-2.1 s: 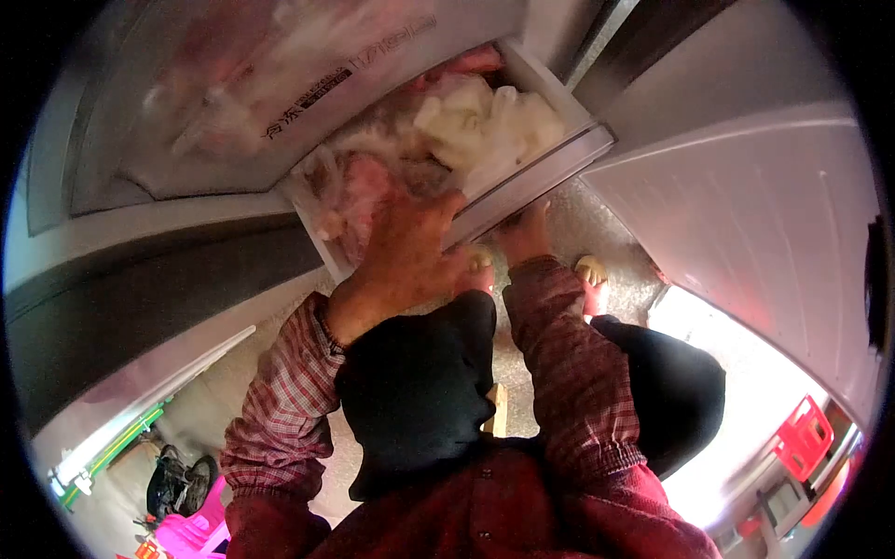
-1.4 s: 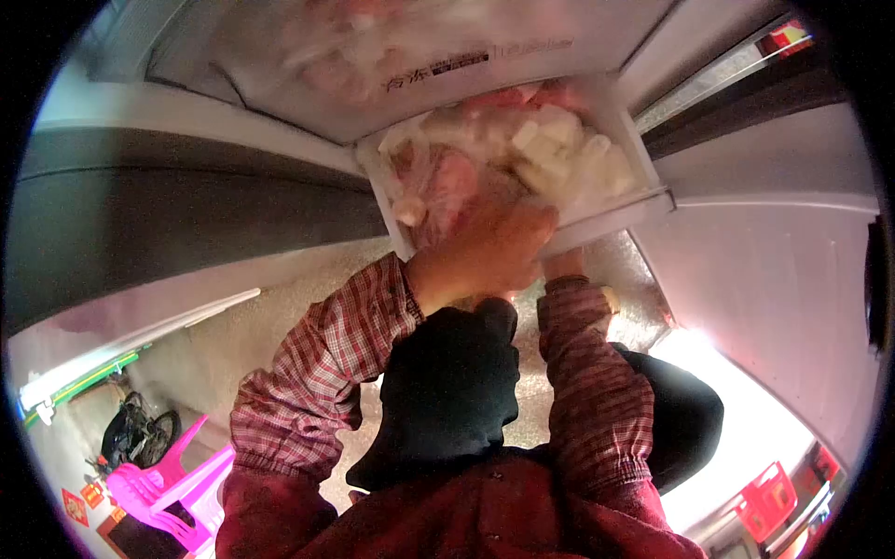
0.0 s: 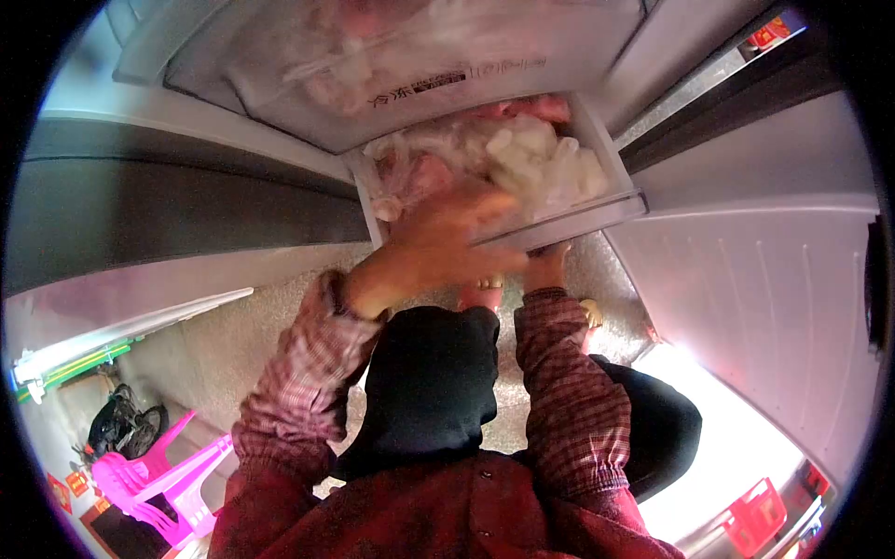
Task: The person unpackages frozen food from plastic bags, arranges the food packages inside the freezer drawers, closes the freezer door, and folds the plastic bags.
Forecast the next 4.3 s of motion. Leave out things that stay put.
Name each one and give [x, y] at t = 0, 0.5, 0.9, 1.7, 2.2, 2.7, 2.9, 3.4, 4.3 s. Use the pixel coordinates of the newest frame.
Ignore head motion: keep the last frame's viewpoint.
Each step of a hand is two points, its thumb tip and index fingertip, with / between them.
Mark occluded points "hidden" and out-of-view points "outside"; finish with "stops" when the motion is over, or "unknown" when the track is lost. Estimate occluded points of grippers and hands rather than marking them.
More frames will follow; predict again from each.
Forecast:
clear plastic freezer drawer: [503, 182] [484, 197] [482, 196] [472, 180] [485, 212] stops
left hand: [506, 256]/[503, 205] [406, 225]/[377, 197] [375, 235]/[367, 191] [378, 232]/[374, 216] [433, 196]/[452, 178] [448, 252]/[442, 226] [568, 340]/[566, 307] [597, 442]/[605, 441] [590, 428]/[600, 411]
right hand: [535, 224]/[534, 210] [562, 229]/[538, 215] [530, 242]/[526, 222] [516, 220]/[511, 207] [514, 278]/[518, 286] [699, 472]/[708, 468] [675, 436]/[681, 428] [708, 330]/[711, 330] [715, 396]/[710, 390]

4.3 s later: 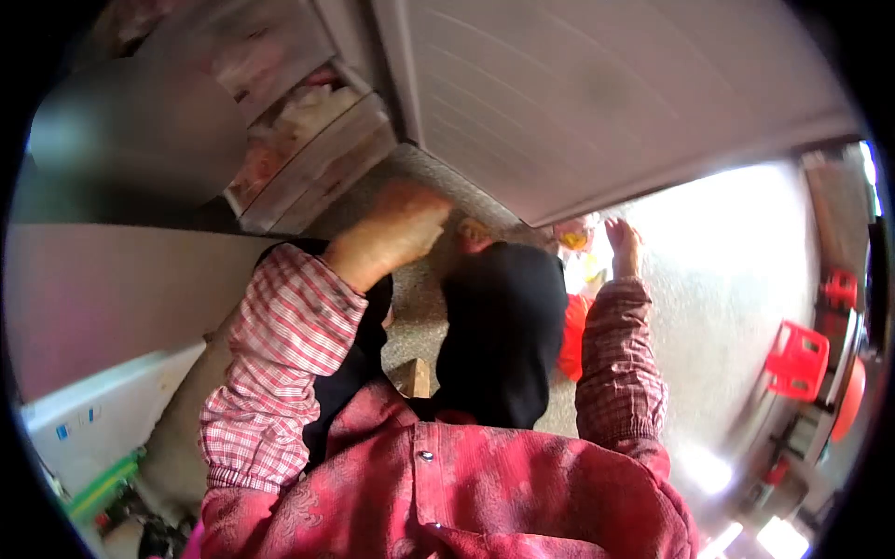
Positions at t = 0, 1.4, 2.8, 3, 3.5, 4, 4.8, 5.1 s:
bag of red meat with yellow label: [573, 233] [302, 129] [339, 111] [339, 112] [336, 109] [335, 116] stops
left hand: [438, 234]/[437, 216] [285, 75]/[290, 70] [304, 137]/[317, 113] [316, 125]/[325, 100] [320, 128]/[320, 111] [318, 127]/[318, 101] [313, 132]/[307, 101] [310, 136]/[310, 108]
right hand: [626, 219]/[619, 218] [463, 103]/[453, 92] [436, 194]/[430, 171] [427, 168]/[420, 151] [401, 145]/[398, 137] [416, 136]/[416, 138] [349, 103]/[347, 92] [355, 90]/[353, 91]

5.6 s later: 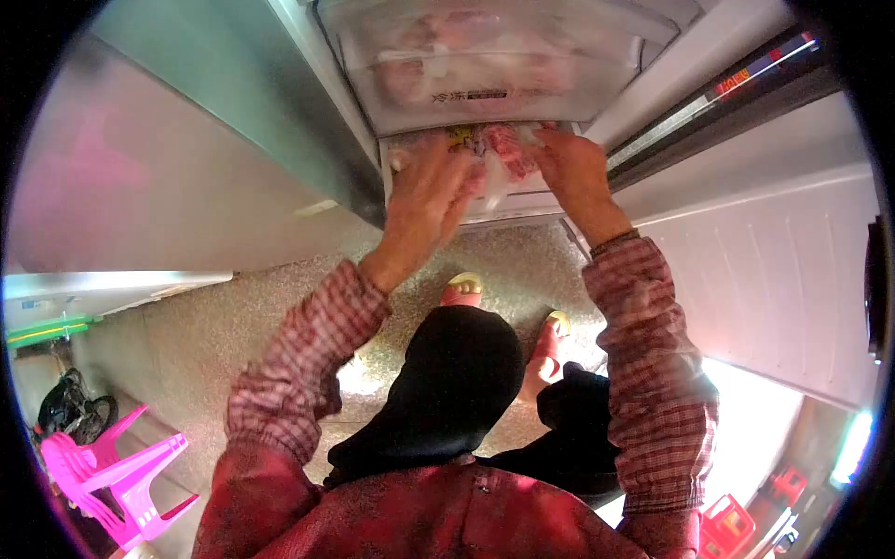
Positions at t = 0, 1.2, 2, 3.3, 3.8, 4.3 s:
clear plastic freezer drawer: [487, 184] [487, 184] [487, 184] [487, 184] [487, 184] [481, 156]
bag of red meat with yellow label: [495, 151] [463, 158] [484, 154] [474, 148] [506, 148] hidden
left hand: [461, 193]/[470, 160] [456, 189]/[453, 174] [487, 180]/[478, 149] [482, 217]/[478, 178] [482, 199]/[479, 158] [468, 160]/[471, 138]
right hand: [531, 149]/[540, 143] [479, 170]/[498, 147] [497, 160]/[496, 139] [499, 160]/[493, 141] [556, 203]/[536, 217] [555, 141]/[521, 156]

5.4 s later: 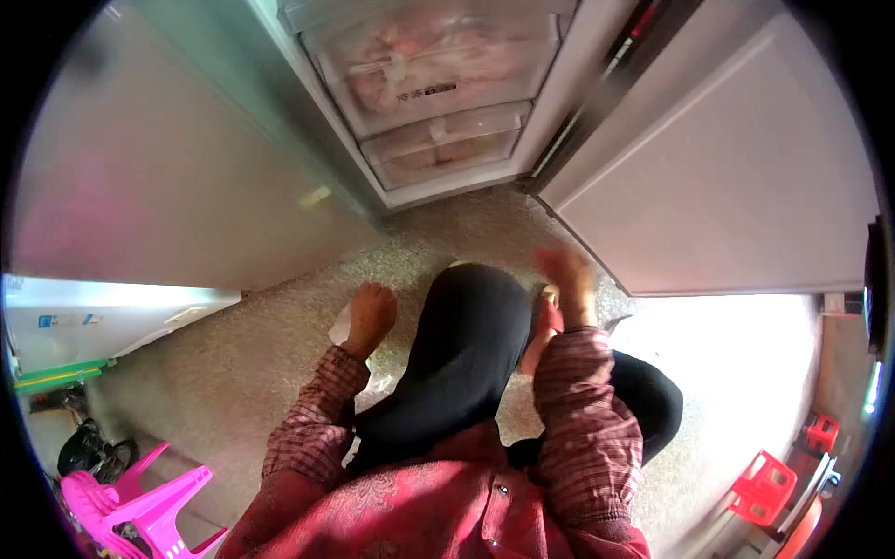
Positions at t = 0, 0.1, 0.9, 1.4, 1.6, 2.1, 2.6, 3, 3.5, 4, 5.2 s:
small translucent bag of pale food: [341, 326] [341, 326] [341, 326] [341, 326] [341, 326] [341, 326] [341, 326] [341, 326] [364, 353] [358, 345] outside
gray freezer door: [720, 182] [720, 182] [735, 157] [734, 183] [734, 178] [731, 187] [680, 206] [676, 210] [666, 227] [736, 183] [775, 208]
left hand: [392, 300]/[389, 299] [388, 317]/[385, 316] [366, 378]/[362, 375] [394, 374]/[388, 369] [392, 379]/[386, 375] [387, 380]/[383, 371] [395, 405]/[392, 396] [346, 380]/[332, 366] [374, 372]/[368, 358] [351, 344]/[352, 344] unknown
right hand: [567, 238]/[555, 242] [661, 241]/[655, 231] unknown

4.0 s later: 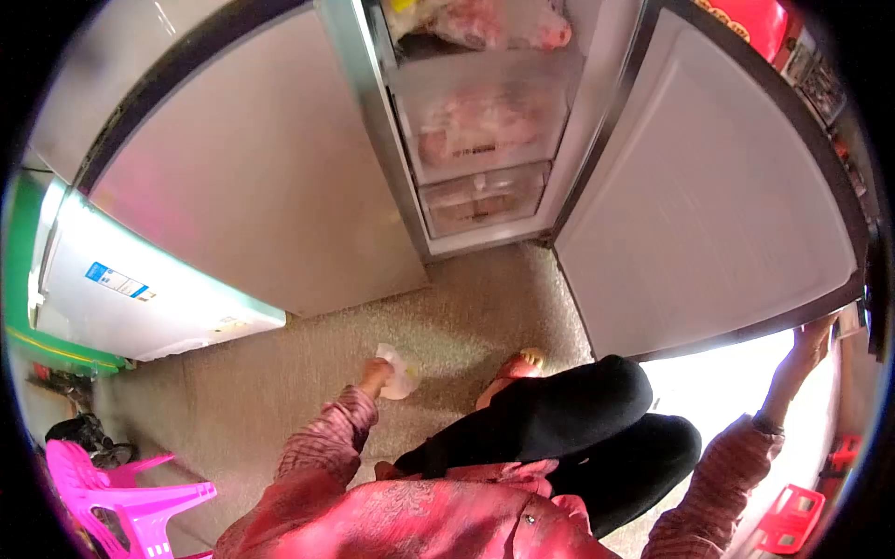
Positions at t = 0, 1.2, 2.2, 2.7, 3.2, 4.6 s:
small translucent bag of pale food: [396, 373] [442, 35] [442, 42] [426, 3] [439, 54] [447, 23]
gray freezer door: [706, 196] [730, 197] [733, 200] [732, 203] [728, 208] [729, 216]
left hand: [391, 368]/[392, 369] outside outside outside [499, 33]/[478, 29] [470, 22]/[480, 14]
right hand: [827, 320]/[835, 299] [828, 324]/[801, 316] [823, 329]/[798, 312] [816, 331]/[794, 312] [813, 332]/[800, 306] [802, 327]/[804, 305]

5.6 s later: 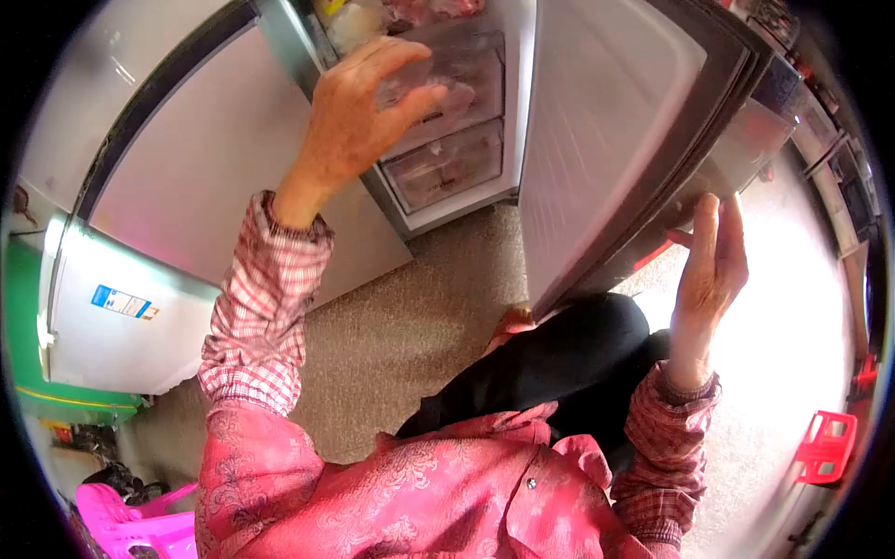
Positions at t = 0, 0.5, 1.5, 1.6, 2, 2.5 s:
gray freezer door: [629, 140] [493, 162] [476, 121] stops
left hand: [432, 83]/[422, 51] [468, 56]/outside [289, 22]/[268, 10] [281, 27]/[261, 14] [276, 23]/[256, 8] [288, 22]/[262, 5]
right hand: [709, 196]/[714, 179] [531, 230]/[537, 195] [641, 441]/[641, 439] [648, 429]/[654, 422] [660, 390]/[656, 405] [650, 446]/[646, 443]

